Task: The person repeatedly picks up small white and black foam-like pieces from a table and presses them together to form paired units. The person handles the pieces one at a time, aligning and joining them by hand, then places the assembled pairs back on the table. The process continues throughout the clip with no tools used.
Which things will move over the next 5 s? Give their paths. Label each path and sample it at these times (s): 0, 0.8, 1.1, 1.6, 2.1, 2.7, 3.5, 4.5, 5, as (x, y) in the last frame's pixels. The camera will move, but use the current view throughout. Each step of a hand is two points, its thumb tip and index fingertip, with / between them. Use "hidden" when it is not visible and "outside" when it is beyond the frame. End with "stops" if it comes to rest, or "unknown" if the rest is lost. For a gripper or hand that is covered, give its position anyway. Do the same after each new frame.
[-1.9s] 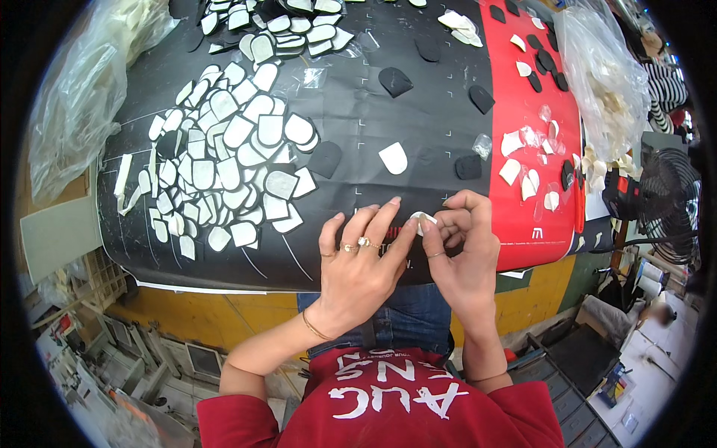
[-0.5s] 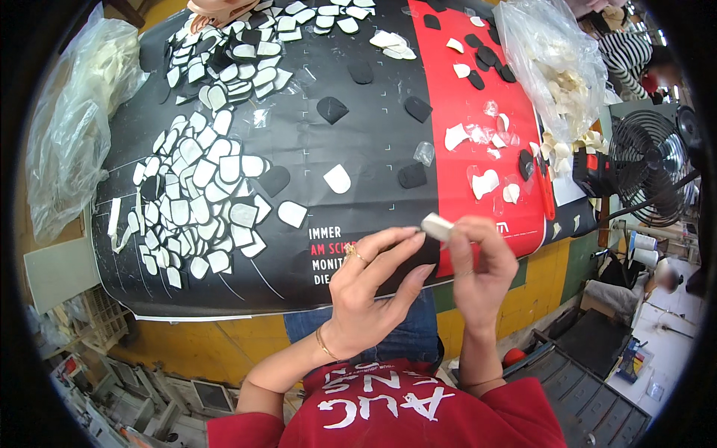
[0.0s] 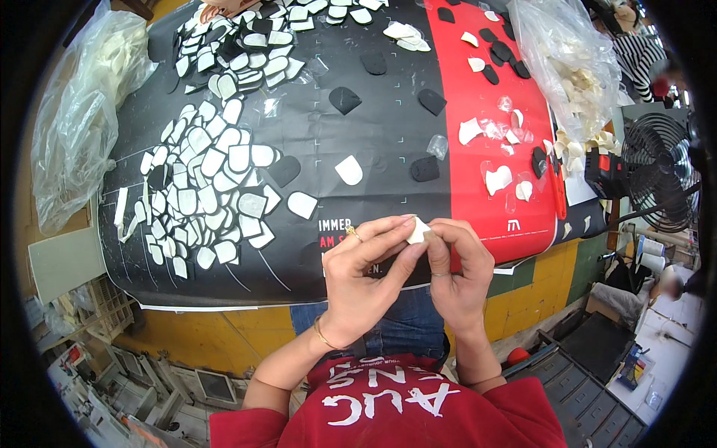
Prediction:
white foam piece: (418, 231) (437, 210) (438, 202) stops
white foam piece: hidden hidden (414, 220) (404, 214) (414, 201) (388, 181) stops
white foam piece: hidden hidden hidden hidden hidden (392, 202) (394, 185) (386, 108) (386, 108)
left hand: (411, 245)/(412, 221) (376, 226)/(384, 206) (401, 241)/(406, 224) (394, 236)/(398, 220) (365, 223)/(368, 209) (380, 228)/(382, 210) (361, 204)/(365, 190) (374, 206)/(377, 188) (349, 197)/(350, 184)
right hand: (425, 237)/(431, 229) (446, 223)/(450, 216) (421, 241)/(428, 228) (408, 242)/(410, 224) (421, 217)/(424, 207) (395, 231)/(397, 219) (406, 199)/(407, 191) (388, 209)/(390, 197) (407, 194)/(411, 186)

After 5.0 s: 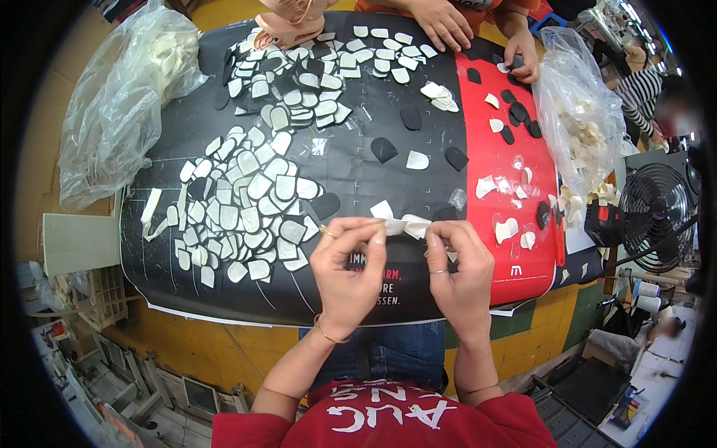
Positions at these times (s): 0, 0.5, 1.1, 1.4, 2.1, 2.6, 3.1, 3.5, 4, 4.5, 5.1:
white foam piece: (416, 228) (426, 229) (437, 212) stops
white foam piece: (412, 220) (412, 220) (412, 220) (412, 220) (412, 220) (419, 231) (426, 264) (427, 261) (392, 244) (426, 305) (458, 287)
white foam piece: hidden (391, 174) (391, 174) (388, 173) (385, 211) stops
white foam piece: (393, 226) (380, 201) (365, 174) stops
left hand: (379, 235)/(381, 224) (419, 248)/(420, 231) (387, 198)/(376, 174) (385, 188)/(384, 178) (373, 224)/(364, 201) (407, 231)/(407, 219) (405, 275)/(413, 270) (407, 286)/(420, 276) (370, 262)/(376, 245) (395, 318)/(410, 316) (370, 148)/(369, 132)
right hand: (429, 237)/(433, 231) (435, 237)/(437, 233) (441, 225)/(452, 217) (438, 230)/(445, 224) (423, 258)/(429, 251) (426, 265)/(433, 257) (422, 285)/(422, 271) (427, 281)/(426, 273) (441, 238)/(455, 248) (424, 303)/(411, 278) (451, 286)/(450, 277)

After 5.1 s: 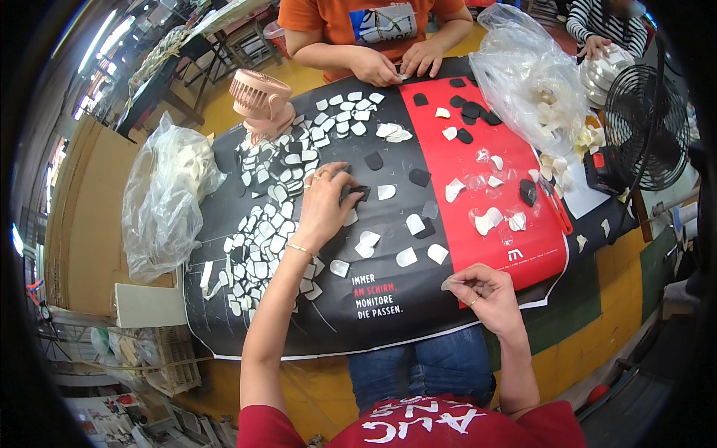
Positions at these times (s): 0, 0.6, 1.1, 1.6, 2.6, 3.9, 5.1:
white foam piece: (414, 224) (414, 224) (414, 224) (414, 224) (414, 224) (414, 224) (413, 284)
white foam piece: (450, 284) (426, 291) (406, 283) (401, 283) (399, 282) (352, 281) (328, 282)
black foam piece: (358, 193) (401, 278) hidden hidden hidden hidden hidden
left hand: (356, 194)/(352, 183) (398, 285)/(391, 275) (401, 308)/(397, 287) (403, 314)/(397, 291) (403, 314)/(399, 287) (367, 315)/(350, 289) (412, 300)/(406, 283)
right hand: (451, 287)/(449, 280) (436, 294)/(434, 287) (416, 281)/(418, 277) (411, 280)/(415, 276) (409, 280)/(414, 275) (441, 264)/(452, 262) (427, 296)/(416, 289)

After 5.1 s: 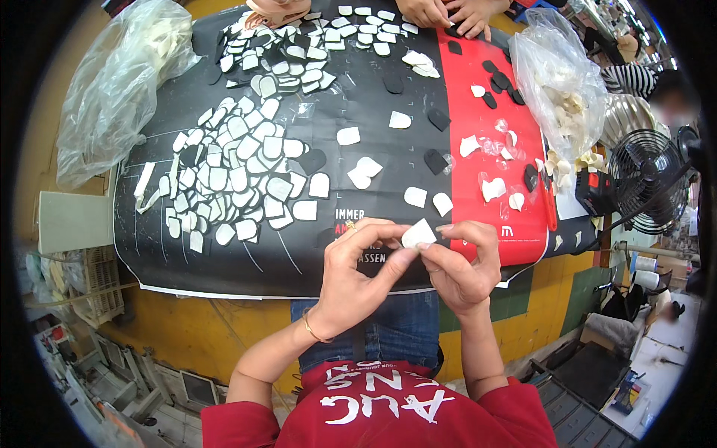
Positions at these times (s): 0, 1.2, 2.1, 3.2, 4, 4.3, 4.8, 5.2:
white foam piece: (418, 234) (460, 229) (436, 236) (392, 225) stops
black foam piece: (435, 161) (415, 199) (383, 211) hidden hidden hidden hidden hidden
left hand: (409, 253)/(406, 231) (408, 207)/(406, 198) (297, 143)/(294, 145) (370, 256)/(372, 233) (371, 258)/(372, 234) (371, 256)/(373, 231) (374, 258)/(376, 231) (367, 260)/(378, 231)
right hand: (422, 251)/(422, 242) (463, 233)/(466, 221) (438, 240)/(442, 227) (400, 226)/(405, 223) (397, 223)/(400, 223) (396, 224)/(400, 223) (403, 223)/(409, 223) (402, 220)/(415, 214)

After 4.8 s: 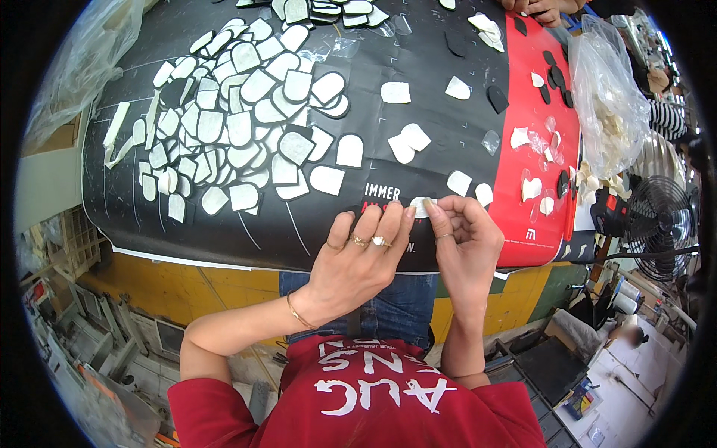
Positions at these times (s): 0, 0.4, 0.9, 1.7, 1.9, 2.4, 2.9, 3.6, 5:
white foam piece: (420, 207) (422, 205) (422, 204) (343, 177) stops
white foam piece: (458, 88) (458, 88) (458, 88) (458, 88) (458, 88) (459, 78) (453, 222) (431, 233) (416, 207)
black foam piece: (497, 100) (497, 100) (497, 100) (488, 119) (428, 201) (427, 207) (427, 207) (427, 207) hidden
left hand: (393, 240)/(401, 210) (383, 239)/(403, 210) (385, 234)/(400, 207) (366, 244)/(369, 213) (391, 256)/(399, 229) (404, 243)/(410, 203) (432, 241)/(445, 223) (403, 246)/(411, 223) (393, 233)/(396, 216)
right hand: (432, 205)/(438, 205) (432, 202)/(447, 198) (439, 195)/(455, 183) (487, 124)/(494, 122) (442, 186)/(447, 176) (468, 102)/(465, 62) (452, 239)/(489, 185) (437, 235)/(436, 223) (423, 204)/(425, 204)

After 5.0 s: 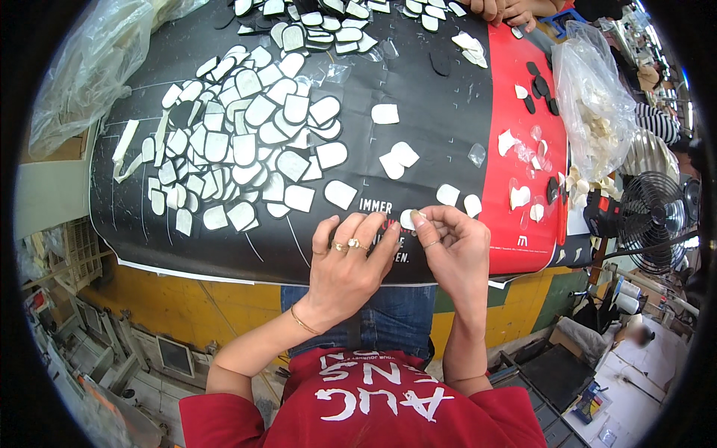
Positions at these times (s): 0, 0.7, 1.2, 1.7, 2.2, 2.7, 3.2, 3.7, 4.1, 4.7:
white foam piece: (473, 205) (473, 205) (472, 203) (471, 202) (431, 229) (447, 242) (439, 244) (450, 229) (448, 228) (424, 210)
white foam piece: (409, 220) (412, 217) (414, 216) (322, 195) stops
left hand: (389, 246)/(390, 229) (391, 247)/(400, 222) (395, 245)/(397, 218) (321, 229)/(306, 197) (408, 260)/(413, 233) (415, 260)/(418, 233) (412, 242)/(413, 234) (424, 239)/(431, 225) (426, 240)/(432, 227) (402, 217)/(403, 207)
right hand: (416, 217)/(418, 217) (415, 216)/(425, 217) (430, 206)/(448, 201) (470, 214)/(484, 203) (435, 242)/(439, 223) (461, 241)/(458, 237) (457, 243)/(463, 232) (442, 245)/(445, 234) (440, 244)/(444, 236) (472, 233)/(476, 234)

